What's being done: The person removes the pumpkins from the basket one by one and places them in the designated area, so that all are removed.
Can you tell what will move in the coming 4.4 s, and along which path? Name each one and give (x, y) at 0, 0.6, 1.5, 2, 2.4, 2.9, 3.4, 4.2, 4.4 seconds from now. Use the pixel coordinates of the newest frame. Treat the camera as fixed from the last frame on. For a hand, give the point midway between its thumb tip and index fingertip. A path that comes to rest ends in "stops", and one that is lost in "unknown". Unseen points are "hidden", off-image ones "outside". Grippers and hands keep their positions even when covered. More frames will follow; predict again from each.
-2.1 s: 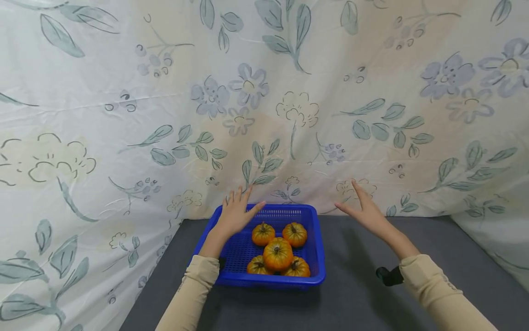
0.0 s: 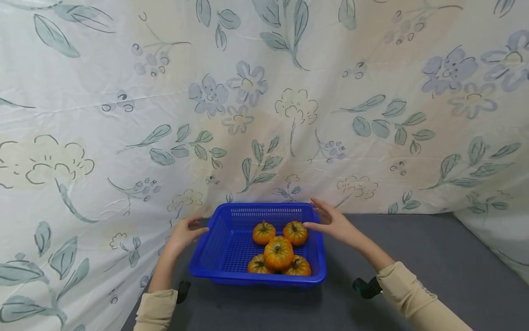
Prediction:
left hand: (206, 225) (198, 236) (202, 241) stops
right hand: (310, 210) (301, 220) (290, 230) (287, 234) (284, 237) (281, 244) (277, 240) (278, 249) (278, 250)

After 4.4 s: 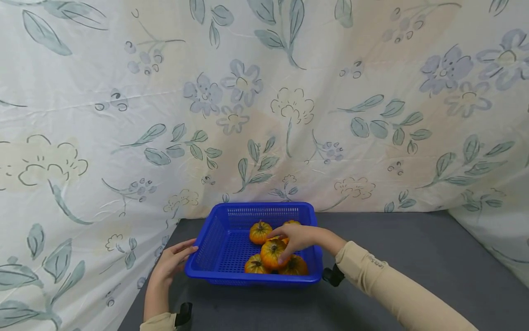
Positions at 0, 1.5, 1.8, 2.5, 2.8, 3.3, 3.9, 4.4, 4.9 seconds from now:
small orange pumpkin: (275, 254) (277, 250) (279, 245) (288, 228) (294, 219) (309, 212) (322, 212) (329, 216) (335, 224)
right hand: (273, 252) (280, 249) (282, 244) (291, 226) (298, 218) (313, 210) (327, 210) (334, 215) (338, 223)

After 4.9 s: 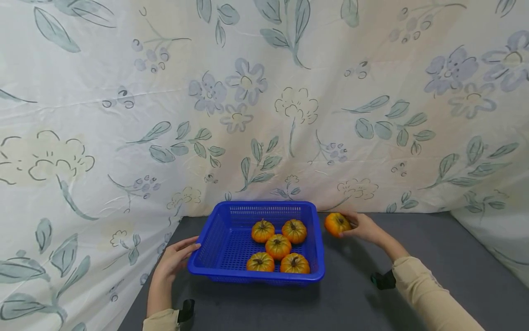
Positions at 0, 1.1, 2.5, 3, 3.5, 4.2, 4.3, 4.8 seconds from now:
small orange pumpkin: (337, 224) (345, 234) stops
right hand: (340, 223) (348, 234) (339, 210) (323, 202) (306, 199) (282, 205) (279, 207) (266, 227)

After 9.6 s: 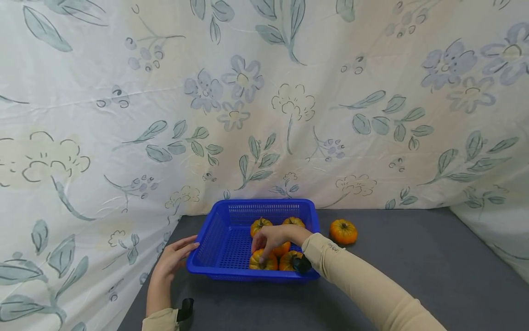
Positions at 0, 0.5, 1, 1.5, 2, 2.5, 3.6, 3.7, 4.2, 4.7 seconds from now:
small orange pumpkin: (263, 261) (262, 261) (257, 259) (255, 254) (252, 246) (251, 241) (276, 222) (279, 220) (294, 210) (311, 205)
right hand: (258, 259) (261, 261) (258, 256) (256, 250) (254, 242) (254, 235) (281, 218) (284, 215) (301, 207) (318, 202)

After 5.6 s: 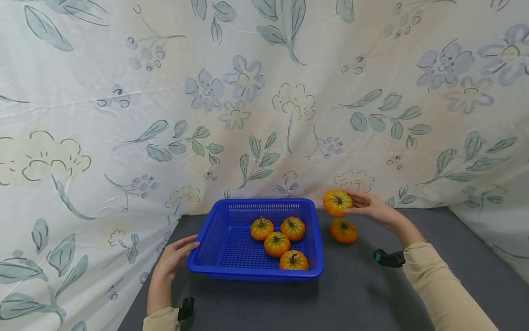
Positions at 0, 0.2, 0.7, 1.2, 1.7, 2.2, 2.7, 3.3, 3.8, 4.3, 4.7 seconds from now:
small orange pumpkin: (337, 203) (342, 205) (353, 211) (362, 219) (370, 228) (372, 231) stops
right hand: (346, 200) (352, 202) (362, 208) (372, 217) (380, 227) (383, 230) (384, 230) (384, 227) (383, 216) (371, 204) (356, 196)

